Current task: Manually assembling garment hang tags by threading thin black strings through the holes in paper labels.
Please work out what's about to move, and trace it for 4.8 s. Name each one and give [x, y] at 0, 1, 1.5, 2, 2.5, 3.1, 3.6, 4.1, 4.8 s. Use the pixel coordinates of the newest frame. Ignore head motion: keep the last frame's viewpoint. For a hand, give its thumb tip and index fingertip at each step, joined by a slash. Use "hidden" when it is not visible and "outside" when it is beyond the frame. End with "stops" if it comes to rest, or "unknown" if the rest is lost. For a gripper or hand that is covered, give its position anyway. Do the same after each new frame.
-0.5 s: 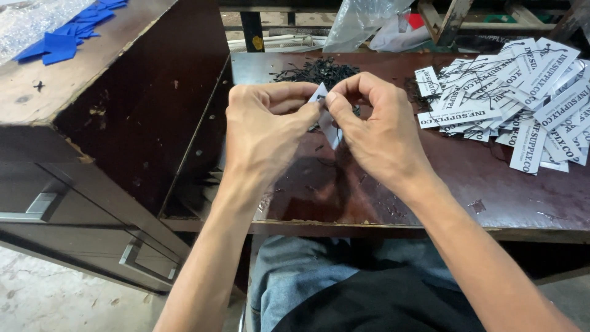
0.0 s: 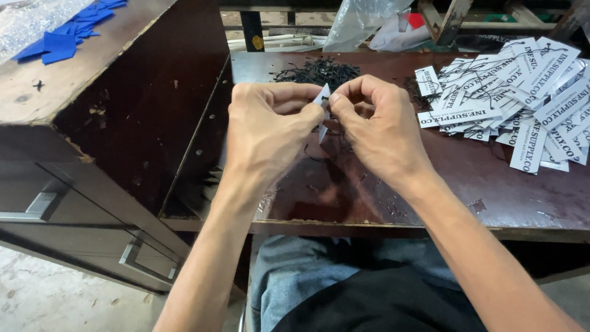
white hang tag with black string: [323, 111] [310, 130] [312, 138] [311, 97] [273, 63] [310, 83] [508, 34] [539, 46] [539, 46]
small bunch of black strings: hidden [370, 158] [370, 158] [370, 158] [370, 158] [370, 158] [370, 158] [370, 158] [358, 160]
left hand: [319, 111]/[329, 91] [334, 98]/[329, 101] [331, 104]/[327, 94] [298, 71]/[293, 73] [246, 42]/[241, 50] [279, 67]/[276, 72] [273, 102]/[274, 100] [324, 143]/[324, 115] [323, 160]/[305, 160]
right hand: [330, 97]/[328, 106] [322, 103]/[320, 104] [327, 107]/[320, 110] [345, 100]/[339, 95] [358, 109]/[355, 107] [351, 99]/[341, 106] [518, 52]/[515, 59] [544, 46]/[563, 42] [373, 156]/[372, 164]

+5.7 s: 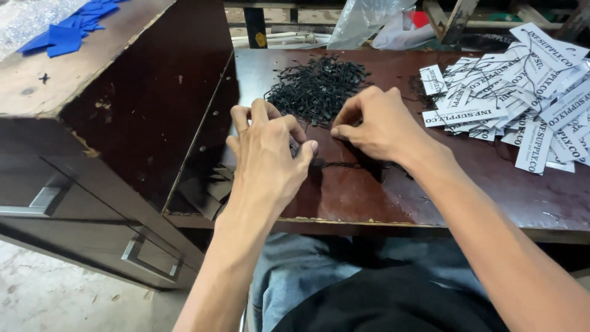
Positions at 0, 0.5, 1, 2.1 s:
thin black string: [324, 132] [368, 100] [343, 157] [350, 161]
left hand: [315, 144]/[301, 150] [352, 122]/[360, 116] [297, 148]/[292, 147] [356, 99]/[353, 79]
right hand: [330, 129]/[335, 137] [377, 87]/[381, 77] [389, 151]/[388, 150] [335, 83]/[331, 87]

